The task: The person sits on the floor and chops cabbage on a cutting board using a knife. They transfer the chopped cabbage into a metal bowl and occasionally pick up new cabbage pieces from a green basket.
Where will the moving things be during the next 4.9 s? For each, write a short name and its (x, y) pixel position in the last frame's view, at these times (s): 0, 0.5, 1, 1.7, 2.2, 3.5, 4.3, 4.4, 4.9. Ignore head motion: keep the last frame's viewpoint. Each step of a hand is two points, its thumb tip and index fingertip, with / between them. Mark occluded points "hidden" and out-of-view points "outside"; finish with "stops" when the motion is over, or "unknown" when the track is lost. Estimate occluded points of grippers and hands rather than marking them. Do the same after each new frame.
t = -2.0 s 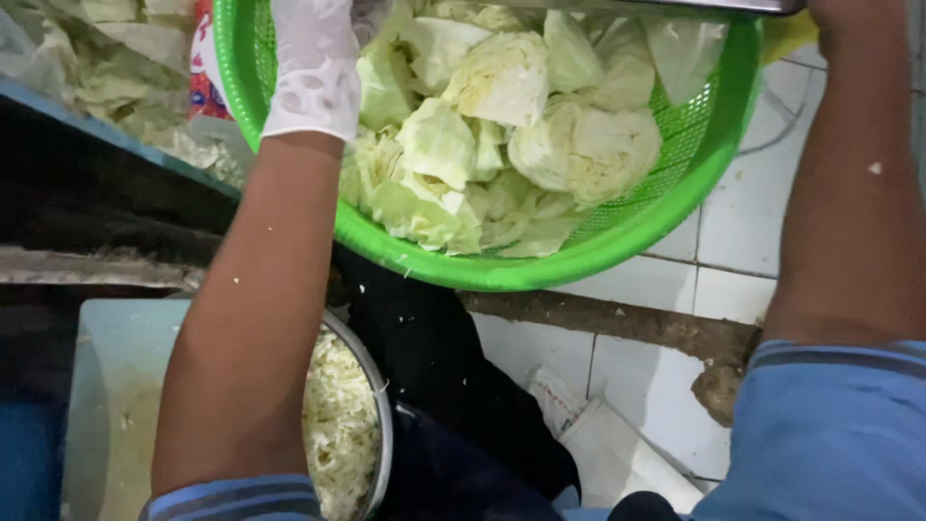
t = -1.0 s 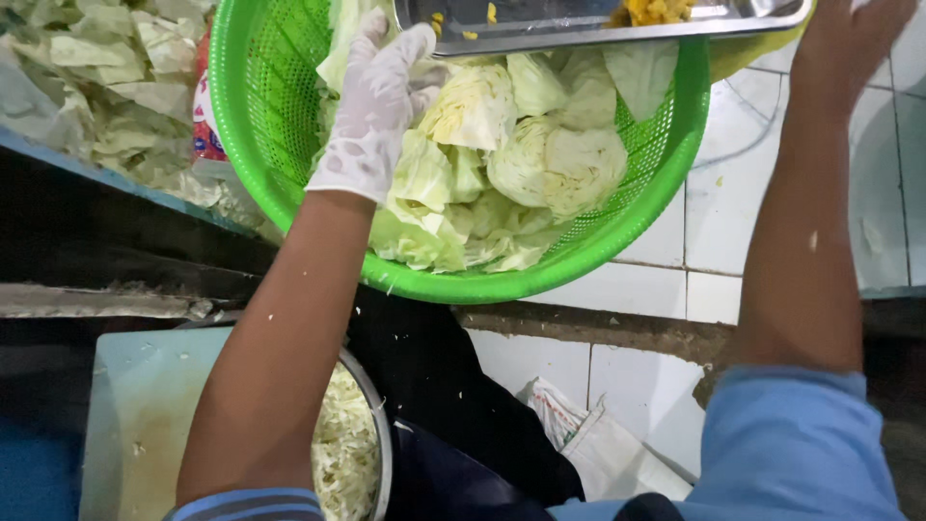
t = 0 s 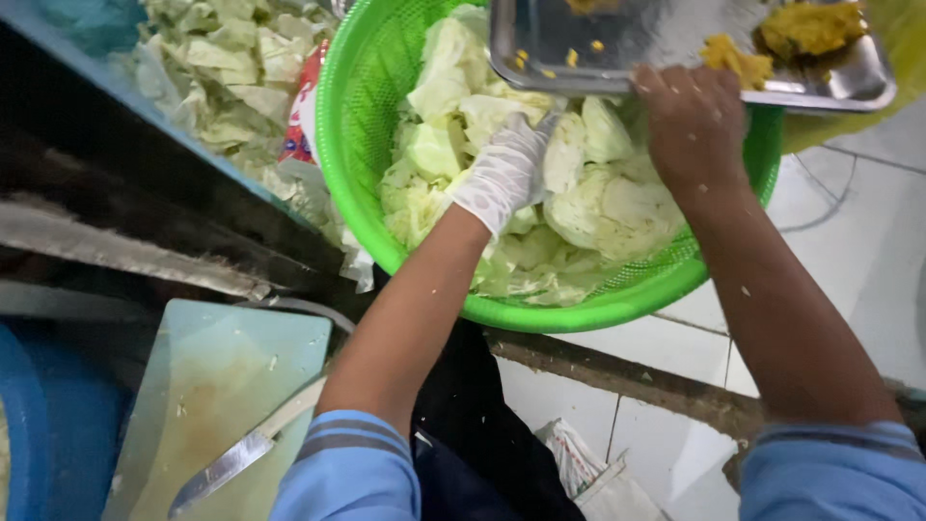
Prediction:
cabbage wedge: (560, 148) (567, 151) (591, 149) (407, 370) outside outside outside outside outside
white-handled kitchen knife: (253, 446) (253, 446) (253, 446) (253, 446) (253, 446) (279, 481) (254, 488) (243, 480) (237, 513)
left hand: (554, 203)/(561, 111) (566, 196)/(579, 107) (596, 193)/(589, 122) (390, 394)/(376, 321) outside outside stops
right hand: (652, 97)/(640, 80) (658, 93)/(634, 59) (669, 106)/(645, 69) (461, 361)/(431, 307) outside/(244, 507) (336, 511)/(315, 480) outside/(298, 494) (305, 519)/(285, 491) outside/(285, 514)

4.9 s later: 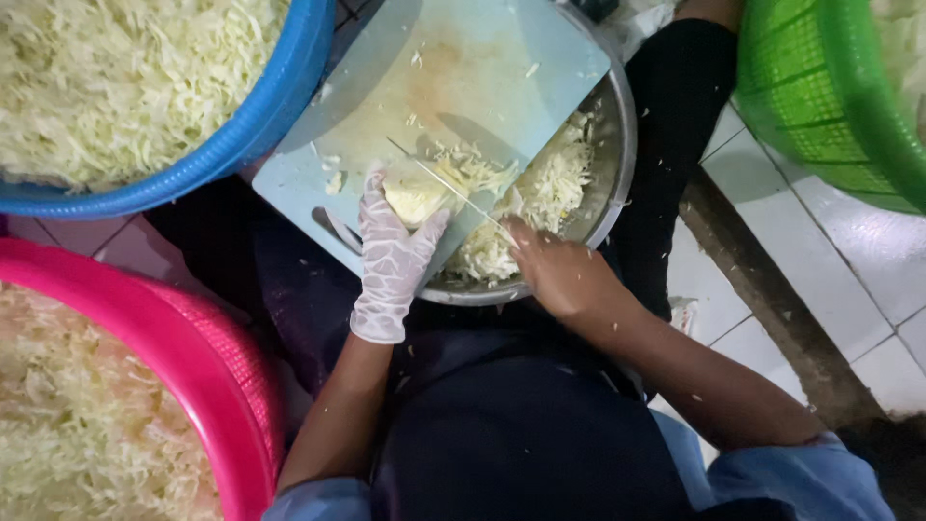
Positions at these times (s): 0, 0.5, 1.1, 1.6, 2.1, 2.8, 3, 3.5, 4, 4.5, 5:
white-handled kitchen knife: (460, 195) (453, 190) (452, 186) (465, 196) (440, 187) (445, 186) (437, 179) (451, 188) (464, 207) (476, 218) (451, 200)
left hand: (449, 217)/(378, 174) (452, 219)/(385, 177) (443, 220)/(383, 181) (443, 227)/(384, 186) (441, 227)/(386, 189) (440, 217)/(391, 175) (442, 223)/(389, 184) (436, 227)/(391, 191) (436, 225)/(389, 187) stops
right hand: (515, 254)/(504, 223) (496, 247)/(492, 222) (493, 248)/(486, 216) (507, 269)/(502, 235) (485, 245)/(476, 218) (490, 245)/(484, 215) (479, 238)/(470, 206) (486, 240)/(482, 211) (493, 262)/(492, 229) (512, 282)/(509, 248) (492, 263)/(485, 239)

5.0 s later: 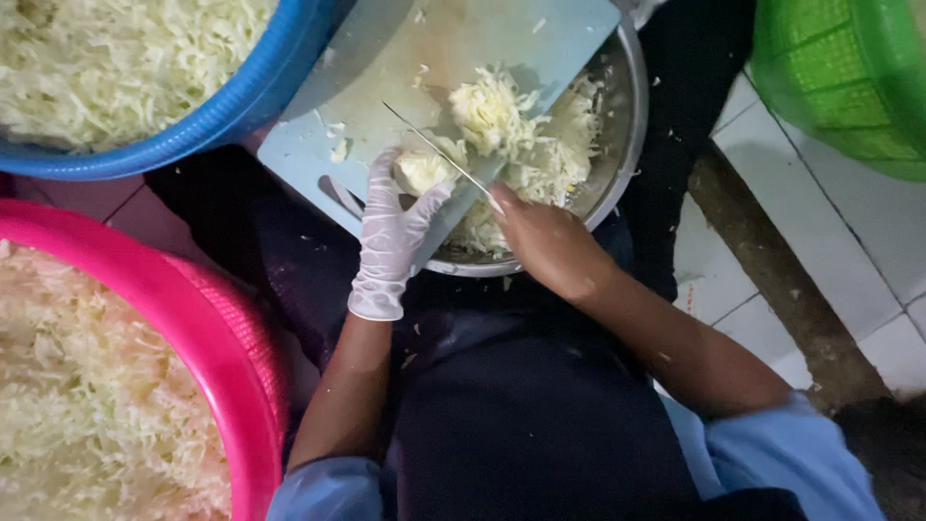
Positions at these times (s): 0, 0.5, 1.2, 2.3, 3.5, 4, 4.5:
cabbage wedge: (427, 169) (422, 165) (425, 177) (441, 165) (406, 177) (458, 163) (442, 168)
white-handled kitchen knife: (456, 165) (437, 143) (454, 177) (485, 158) (445, 166) (503, 170) (473, 150)
left hand: (440, 188)/(392, 149) (454, 190)/(404, 154) (456, 191)/(400, 150) (451, 201)/(404, 176) (455, 196)/(375, 123) (478, 212)/(446, 113) (460, 193)/(404, 157)
right hand: (496, 231)/(489, 207) (479, 208)/(472, 185) (489, 233)/(487, 203) (513, 229)/(517, 196) (472, 228)/(472, 195) (533, 234)/(536, 207) (502, 212)/(502, 190)

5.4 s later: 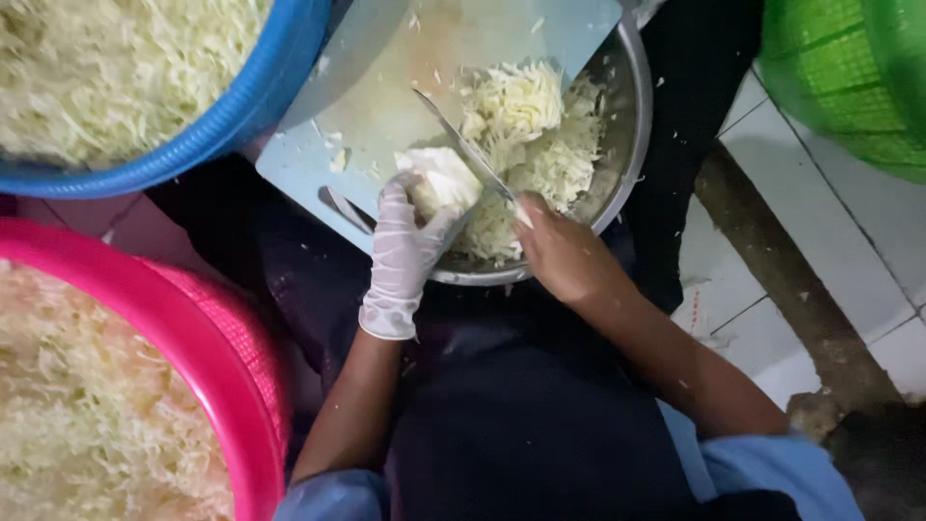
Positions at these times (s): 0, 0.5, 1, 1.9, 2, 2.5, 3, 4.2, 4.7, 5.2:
cabbage wedge: (440, 179) (443, 181) (442, 178) (436, 180) (434, 189) (440, 184) (439, 190) (431, 198) stops
white-handled kitchen knife: (482, 164) (489, 185) (467, 153) (471, 169) (488, 180) (476, 179) (470, 185) (480, 180) (444, 167) (462, 179)
right hand: (520, 240)/(521, 210) (516, 252)/(521, 223) (496, 233)/(501, 202) (504, 239)/(507, 209) (523, 248)/(527, 216) (517, 242)/(522, 215) (508, 241)/(518, 229) (517, 254)/(522, 218) (486, 238)/(492, 202) (503, 251)/(503, 220)

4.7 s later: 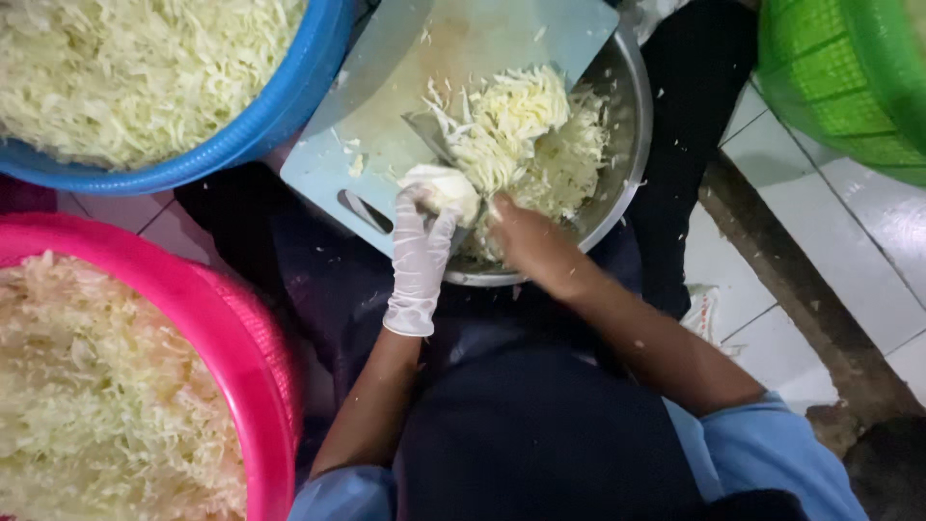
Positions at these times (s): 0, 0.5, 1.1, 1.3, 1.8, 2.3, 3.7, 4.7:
cabbage wedge: (443, 191) (446, 195) (445, 200) (443, 201) (447, 203) (445, 212) (449, 199) (444, 201)
white-handled kitchen knife: (454, 164) (472, 176) (474, 191) (479, 186) (483, 191) (488, 196) (460, 189) (456, 190)
left hand: (459, 208)/(428, 189) (457, 223)/(419, 174) (462, 226)/(415, 196) (457, 226)/(413, 199) (453, 231)/(417, 207) (465, 238)/(425, 210) (454, 219)/(433, 212) (458, 228)/(436, 215)
right hand: (493, 230)/(499, 198) (509, 245)/(510, 216) (503, 250)/(507, 221) (514, 245)/(514, 213) (510, 261)/(514, 232) (530, 272)/(533, 240) (501, 252)/(502, 217) (493, 258)/(496, 223)

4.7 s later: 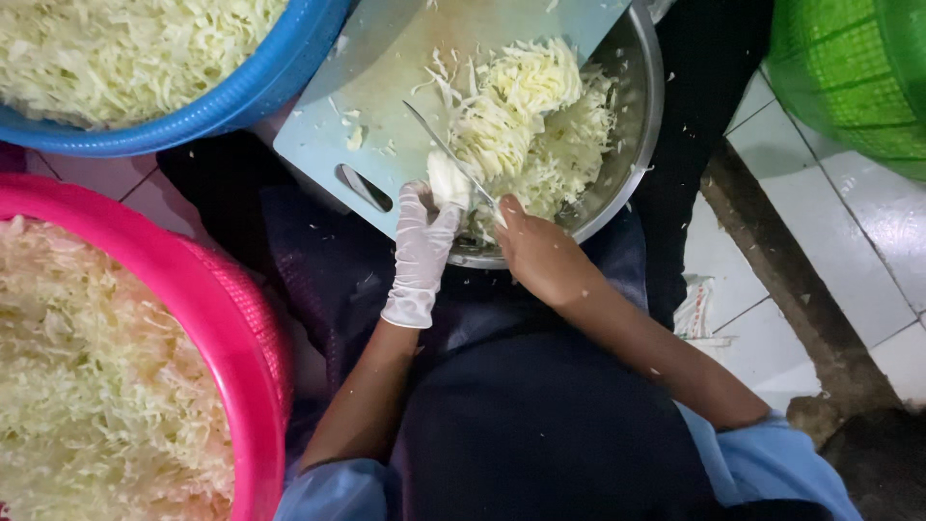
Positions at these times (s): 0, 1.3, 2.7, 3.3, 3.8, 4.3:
left hand: (462, 208)/(439, 194) (463, 201)/(447, 194) (449, 199)/(441, 192) (458, 194)/(439, 189) (430, 204)/(412, 189) (432, 202)/(412, 186)

